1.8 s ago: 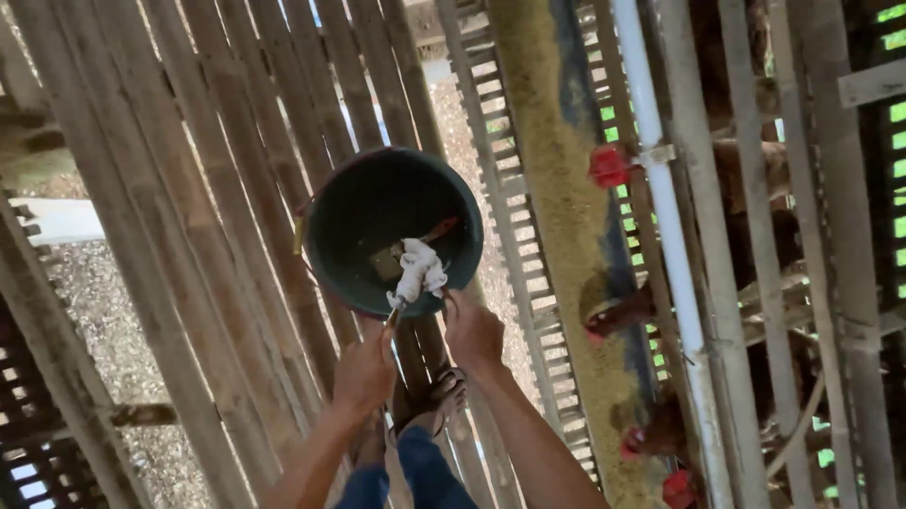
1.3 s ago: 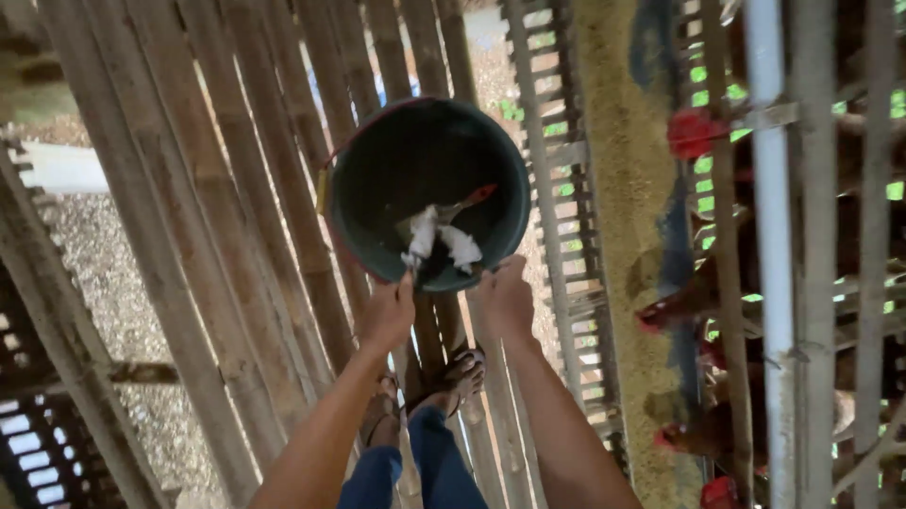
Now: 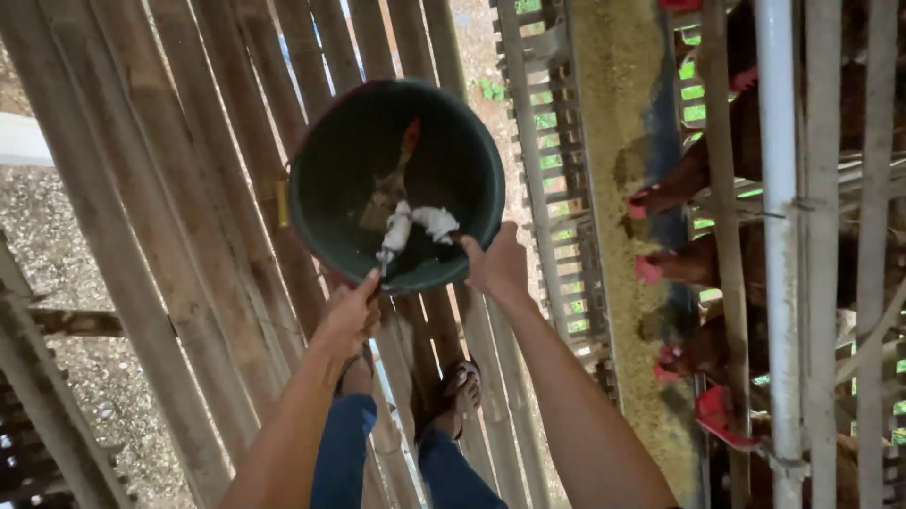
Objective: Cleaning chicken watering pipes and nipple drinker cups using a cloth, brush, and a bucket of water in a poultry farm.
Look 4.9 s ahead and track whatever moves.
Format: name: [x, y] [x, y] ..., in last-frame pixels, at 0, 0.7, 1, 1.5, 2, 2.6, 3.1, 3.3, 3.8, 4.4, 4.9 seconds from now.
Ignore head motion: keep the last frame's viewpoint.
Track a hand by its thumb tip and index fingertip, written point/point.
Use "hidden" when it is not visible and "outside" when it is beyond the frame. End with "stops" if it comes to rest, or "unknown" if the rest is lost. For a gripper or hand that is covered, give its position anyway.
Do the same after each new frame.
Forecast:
dark green bucket: [395, 187] [427, 304] [435, 313] stops
tool with tightly wrapped white cloth: [389, 247] [432, 363] [431, 379] [436, 379] [446, 367] [455, 329] [441, 318] [434, 329] [440, 336] [421, 353] [427, 347]
tool with loosely wrapped white cloth: [443, 229] [483, 346] [500, 361] [487, 375] [510, 361] [501, 348] [497, 358] [494, 359] [482, 378] [468, 367] [472, 371]
left hand: [377, 273]/[373, 298] [419, 384]/[413, 421] [414, 402]/[410, 424] [415, 413]/[411, 426] [421, 402]/[411, 432] [429, 351]/[410, 376] [409, 336]/[399, 347] [404, 344]/[393, 356] [400, 361]/[403, 351] [387, 363]/[378, 359] [395, 367]/[395, 356]
right hand: [463, 238]/[489, 238] [502, 361]/[520, 352] [516, 383]/[530, 361] [497, 421]/[494, 407] [522, 403]/[515, 398] [512, 372]/[496, 374] [507, 376]/[494, 379] [507, 381]/[493, 379] [489, 401]/[487, 418] [500, 395]/[487, 391] [481, 395]/[469, 385]

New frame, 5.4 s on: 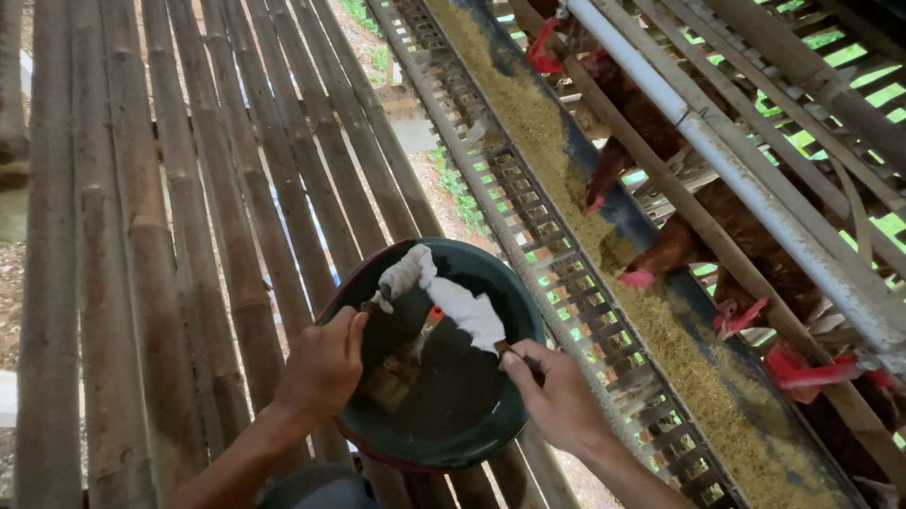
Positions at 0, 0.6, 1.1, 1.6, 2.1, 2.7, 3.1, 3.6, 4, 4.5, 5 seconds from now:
tool with tightly wrapped white cloth: [386, 290] [415, 296] [409, 283] [410, 271] [404, 267] [394, 271] [408, 270] [445, 236] [620, 166] [624, 170] [618, 153]
tool with loosely wrapped white cloth: [486, 329] [478, 327] [472, 322] [473, 317] [465, 316] [472, 309] [475, 306] [529, 287] [792, 119] [756, 121] [750, 133]
left hand: [364, 316]/[356, 348] [398, 325]/[391, 354] [386, 307]/[386, 348] [389, 307]/[390, 335] [377, 303]/[374, 333] [372, 304]/[372, 333] [385, 305]/[380, 339] [413, 288]/[415, 303] [583, 227]/[602, 222] [596, 223]/[612, 231] [599, 202]/[615, 215]
right hand: [506, 356]/[500, 375] [497, 353]/[489, 363] [495, 350]/[488, 377] [497, 338]/[500, 384] [497, 330]/[508, 390] [492, 329]/[487, 367] [492, 331]/[486, 375] [553, 329]/[537, 336] [831, 174]/[809, 165] [750, 208]/[765, 191] [793, 195]/[768, 183]

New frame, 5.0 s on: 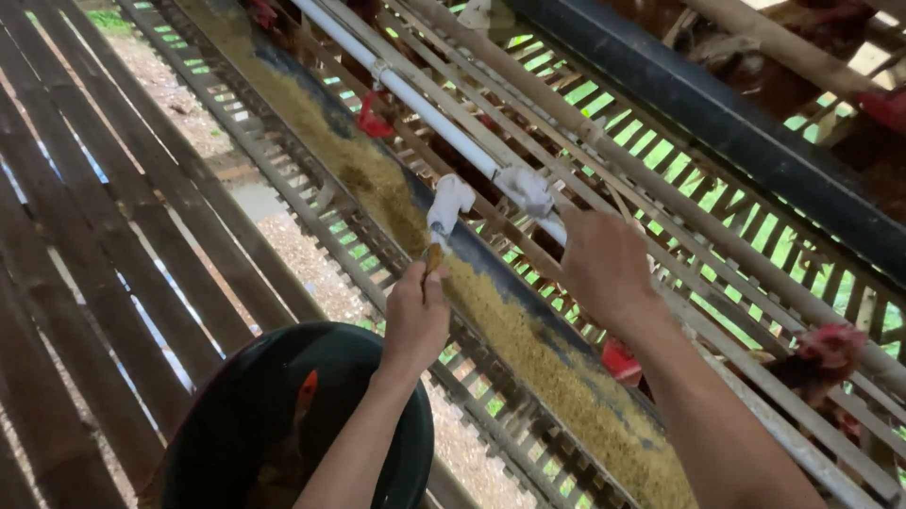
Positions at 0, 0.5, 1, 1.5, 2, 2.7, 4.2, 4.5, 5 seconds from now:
tool with tightly wrapped white cloth: [440, 229] [464, 175] [498, 191] [520, 189] [529, 213] [471, 213] [453, 217] [494, 181] [510, 194]
tool with loosely wrapped white cloth: [538, 197] [549, 201] [570, 239] [593, 205] [598, 181] [570, 179] [576, 192] [628, 198] [635, 205]
left hand: [433, 278]/[452, 282] [447, 221]/[455, 230] [480, 244]/[478, 241] [502, 225]/[507, 272] [503, 295]/[496, 274] [447, 257]/[447, 280] [435, 269]/[439, 288] [477, 233]/[475, 228] [502, 255]/[495, 250]
right hand: [577, 244]/[561, 233] [563, 276]/[564, 228] [591, 303]/[580, 267] [615, 259]/[605, 234] [630, 219]/[613, 211] [603, 194]/[595, 207] [605, 232]/[589, 222] [659, 250]/[645, 231] [666, 261]/[648, 239]

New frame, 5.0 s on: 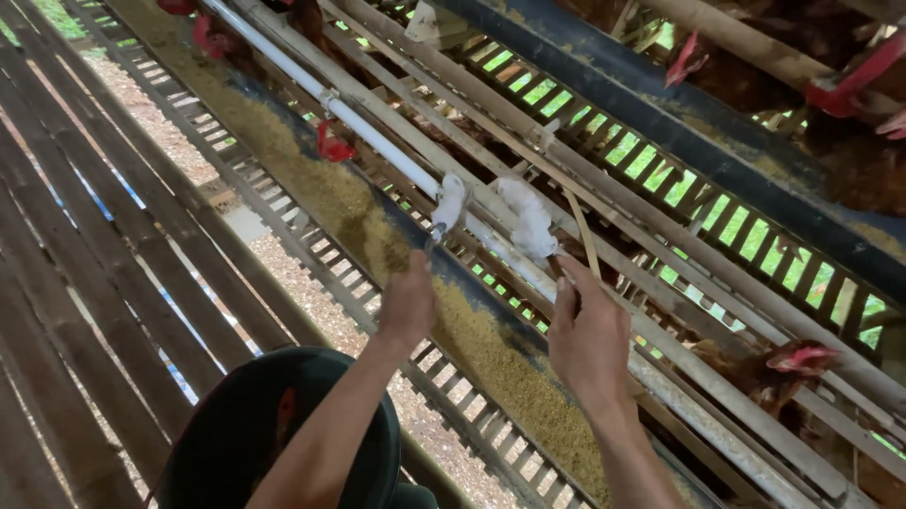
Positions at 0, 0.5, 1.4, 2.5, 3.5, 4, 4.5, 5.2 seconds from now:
tool with tightly wrapped white cloth: [440, 223] [482, 248] [399, 274] [490, 247] [496, 257] [539, 291] [549, 302] [460, 307]
tool with loosely wrapped white cloth: [538, 238] [530, 213] [521, 230] [559, 229] [555, 286] [596, 283] [591, 271] [547, 257]
left hand: [436, 283]/[432, 277] [470, 288]/[466, 312] [369, 329]/[372, 336] [471, 311]/[473, 295] [452, 312]/[474, 304] [511, 344]/[517, 336] [513, 359]/[520, 351] [440, 389]/[438, 362]
right hand: [565, 292]/[555, 267] [554, 252]/[544, 239] [564, 271]/[553, 256] [594, 271]/[576, 246] [577, 349]/[571, 292] [605, 363]/[616, 310] [627, 326]/[618, 291] [556, 310]/[551, 275]

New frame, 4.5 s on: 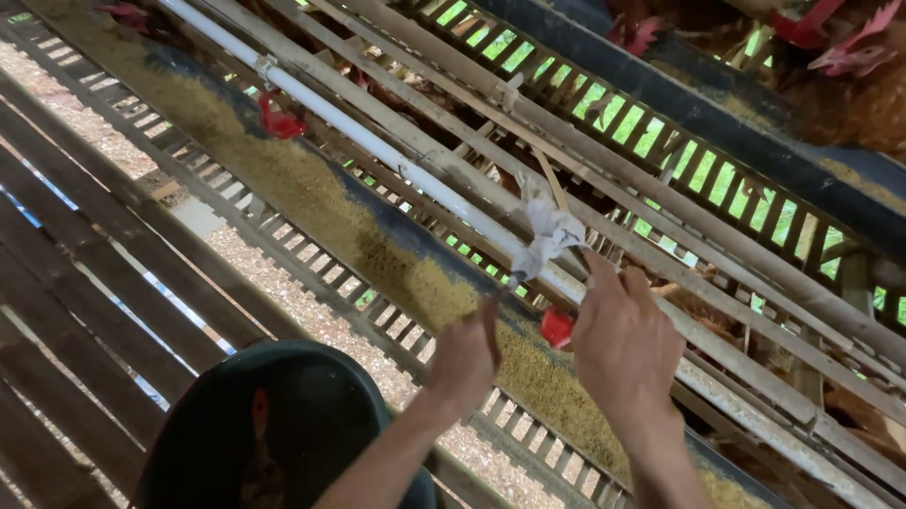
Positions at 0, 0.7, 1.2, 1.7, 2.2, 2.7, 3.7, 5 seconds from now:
tool with tightly wrapped white cloth: [524, 267] [433, 282] [426, 196] [481, 228] [480, 234] [487, 271] [326, 348] [391, 224]
tool with loosely wrapped white cloth: [565, 232] [518, 221] [530, 225] [582, 256] [607, 249] [514, 202] [561, 272] [588, 300]
left hand: [492, 330]/[499, 321] [421, 368]/[416, 340] [413, 252]/[404, 255] [462, 305]/[453, 273] [448, 297]/[458, 285] [470, 324]/[469, 330] [315, 403]/[327, 421] [376, 270]/[379, 296]
right hand: [605, 285]/[593, 250] [532, 275]/[524, 239] [588, 269]/[548, 242] [627, 276]/[599, 273] [629, 322]/[625, 286] [573, 213]/[544, 201] [603, 239]/[604, 255] [654, 308]/[638, 302]

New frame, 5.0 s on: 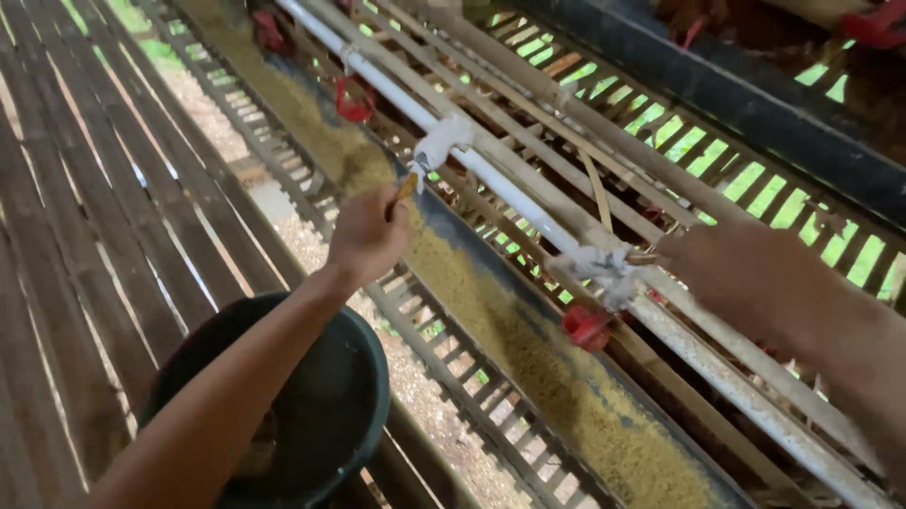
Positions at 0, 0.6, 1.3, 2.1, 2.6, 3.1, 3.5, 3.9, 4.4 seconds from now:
tool with tightly wrapped white cloth: [423, 161] [527, 214] [476, 159] [585, 244] [579, 253] [495, 223] [470, 214] [451, 199] [484, 218]
tool with loosely wrapped white cloth: [612, 264] [566, 315] [578, 333] [683, 268] [652, 178] [524, 144] [528, 177] [541, 172] [568, 201]
left hand: [402, 207]/[400, 229] [479, 261]/[496, 233] [451, 200]/[452, 190] [520, 297]/[536, 299] [528, 300]/[543, 290] [467, 265]/[469, 272] [449, 250]/[447, 278] [429, 236]/[433, 266] [466, 253]/[467, 282]
right hand: [683, 273]/[668, 273] [602, 360]/[589, 354] [611, 385]/[601, 375] [714, 329]/[712, 312] [711, 207]/[692, 225] [556, 162]/[556, 178] [562, 197]/[576, 229] [561, 191]/[567, 205] [598, 218]/[598, 235]

